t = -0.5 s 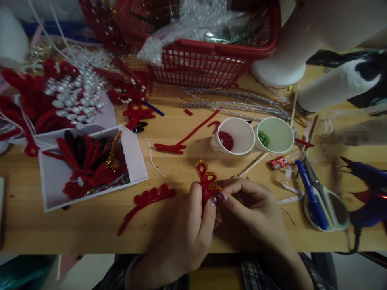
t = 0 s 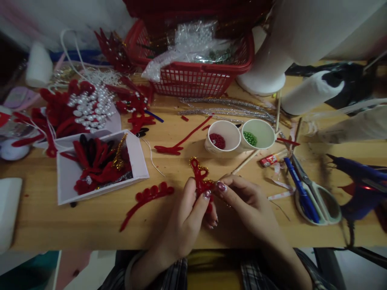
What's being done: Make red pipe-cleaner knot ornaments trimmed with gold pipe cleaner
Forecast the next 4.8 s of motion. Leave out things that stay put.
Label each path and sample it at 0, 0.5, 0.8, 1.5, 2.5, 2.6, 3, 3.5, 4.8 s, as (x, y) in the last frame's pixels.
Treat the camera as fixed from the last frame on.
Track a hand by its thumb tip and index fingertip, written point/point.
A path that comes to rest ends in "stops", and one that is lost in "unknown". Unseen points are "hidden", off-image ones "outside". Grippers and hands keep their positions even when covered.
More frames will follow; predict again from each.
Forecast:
red pipe-cleaner knot ornament with gold trim: (203, 184) (211, 189) (213, 193) (218, 213) (222, 229) (222, 230) (230, 249) (231, 257) (218, 224)
left hand: (208, 189)/(209, 197) (217, 191)/(215, 195) (215, 193)/(213, 204) (225, 218)/(220, 225) (223, 234)/(219, 248) (223, 235)/(220, 250) (238, 256)/(232, 258) (239, 250)/(235, 235) (218, 228)/(216, 229)
right hand: (218, 185)/(217, 195) (227, 202)/(222, 203) (229, 204)/(223, 205) (239, 227)/(231, 228) (236, 249)/(229, 262) (238, 246)/(230, 257) (252, 264)/(238, 268) (263, 264)/(242, 263) (235, 237)/(234, 244)

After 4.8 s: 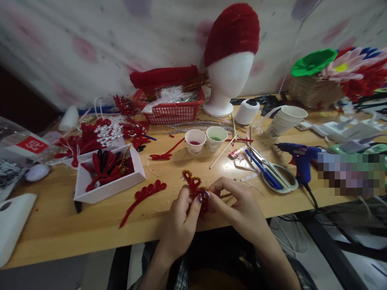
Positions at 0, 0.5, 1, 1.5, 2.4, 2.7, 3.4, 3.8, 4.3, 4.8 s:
left hand: (199, 196)/(200, 202) (198, 193)/(201, 198) (201, 196)/(204, 201) (200, 195)/(201, 203) (191, 186)/(194, 189) (193, 186)/(197, 187) (198, 193)/(199, 199) (198, 193)/(200, 199) (196, 190)/(200, 198) (201, 191)/(204, 199)
right hand: (209, 192)/(210, 200) (207, 190)/(208, 196) (207, 187)/(211, 195) (208, 190)/(209, 195) (210, 190)/(205, 195) (209, 191)/(203, 193) (208, 194)/(206, 201) (208, 194)/(204, 199) (205, 190)/(205, 197) (205, 186)/(209, 194)

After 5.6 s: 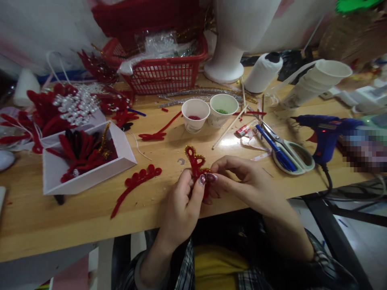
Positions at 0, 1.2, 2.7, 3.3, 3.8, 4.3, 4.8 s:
red pipe-cleaner knot ornament with gold trim: (200, 172) (195, 178) (194, 177) (191, 177) (183, 189) (174, 207) (174, 210)
left hand: (202, 177)/(205, 185) (191, 172)/(202, 178) (193, 181)/(195, 191) (192, 180)/(195, 193) (182, 176)/(189, 192) (190, 192)/(185, 208) (187, 193)/(183, 201)
right hand: (209, 177)/(211, 177) (212, 181)/(207, 183) (199, 182)/(205, 186) (202, 177)/(207, 179) (217, 178)/(212, 171) (197, 185)/(191, 184) (195, 196)/(192, 194)

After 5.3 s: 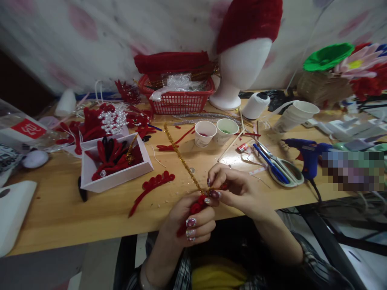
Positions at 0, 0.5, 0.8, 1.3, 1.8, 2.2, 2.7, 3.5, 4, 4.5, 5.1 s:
red pipe-cleaner knot ornament with gold trim: (197, 207) (200, 206) (204, 203) (213, 183) (216, 186) (213, 179) (213, 177) (214, 180) (216, 180) (220, 194) (213, 192)
left hand: (209, 194)/(207, 207) (212, 195)/(212, 210) (209, 183)/(214, 195) (211, 185)/(213, 199) (214, 178)/(217, 184) (208, 174)/(212, 187) (209, 172)/(214, 183) (210, 173)/(214, 185) (213, 173)/(216, 182) (221, 188)/(219, 190) (216, 187)/(210, 182)
right hand: (213, 192)/(215, 194) (213, 189)/(216, 193) (217, 187)/(211, 181) (228, 186)/(223, 184) (224, 181)/(221, 183) (230, 182)/(224, 176) (225, 177)/(224, 176) (226, 179)/(224, 178) (228, 179)/(226, 179) (234, 184)/(227, 184) (344, 172)/(336, 178)

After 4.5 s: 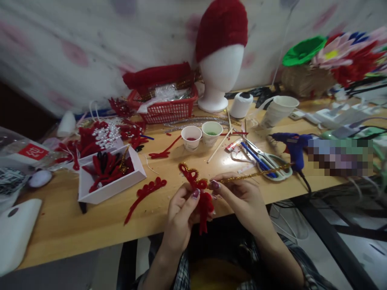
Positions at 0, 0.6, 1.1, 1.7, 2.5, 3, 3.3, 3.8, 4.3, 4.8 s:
red pipe-cleaner knot ornament with gold trim: (201, 193) (195, 192) (191, 187) (192, 188) (199, 191) (199, 192) (198, 193) (195, 192) (194, 193) (191, 194)
blue hot glue gun: (294, 146) (294, 146) (307, 138) (250, 177) (250, 172) (251, 173) (253, 175) (252, 178) (257, 186) (258, 188)
left hand: (200, 188)/(201, 189) (196, 187)/(193, 183) (191, 186)/(191, 182) (193, 186)/(196, 187) (200, 193)/(204, 194) (199, 192)/(204, 194) (197, 191)/(201, 196) (195, 188)/(198, 193) (192, 190)/(195, 194) (188, 188)/(195, 188)
right hand: (214, 182)/(209, 183) (318, 160)/(315, 167) (287, 136)/(285, 138) (239, 182)/(235, 192) (241, 177)/(248, 193) (243, 179)/(255, 192) (245, 182)/(252, 195) (242, 186)/(243, 196) (238, 197)/(240, 192) (232, 196)/(239, 198)

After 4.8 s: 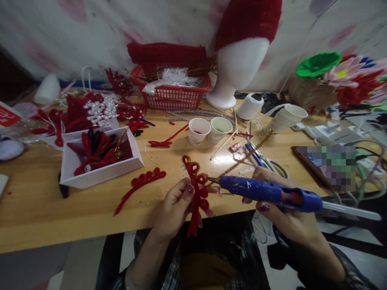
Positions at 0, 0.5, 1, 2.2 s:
blue hot glue gun: (270, 193) (268, 192) (270, 199) (269, 207)
left hand: (197, 184)/(201, 184) (195, 183)/(198, 192) (192, 183)/(198, 193) (191, 183)/(200, 190)
right hand: (251, 200)/(251, 201) (249, 200)/(251, 202) (247, 205)/(253, 206) (242, 210)/(251, 209)

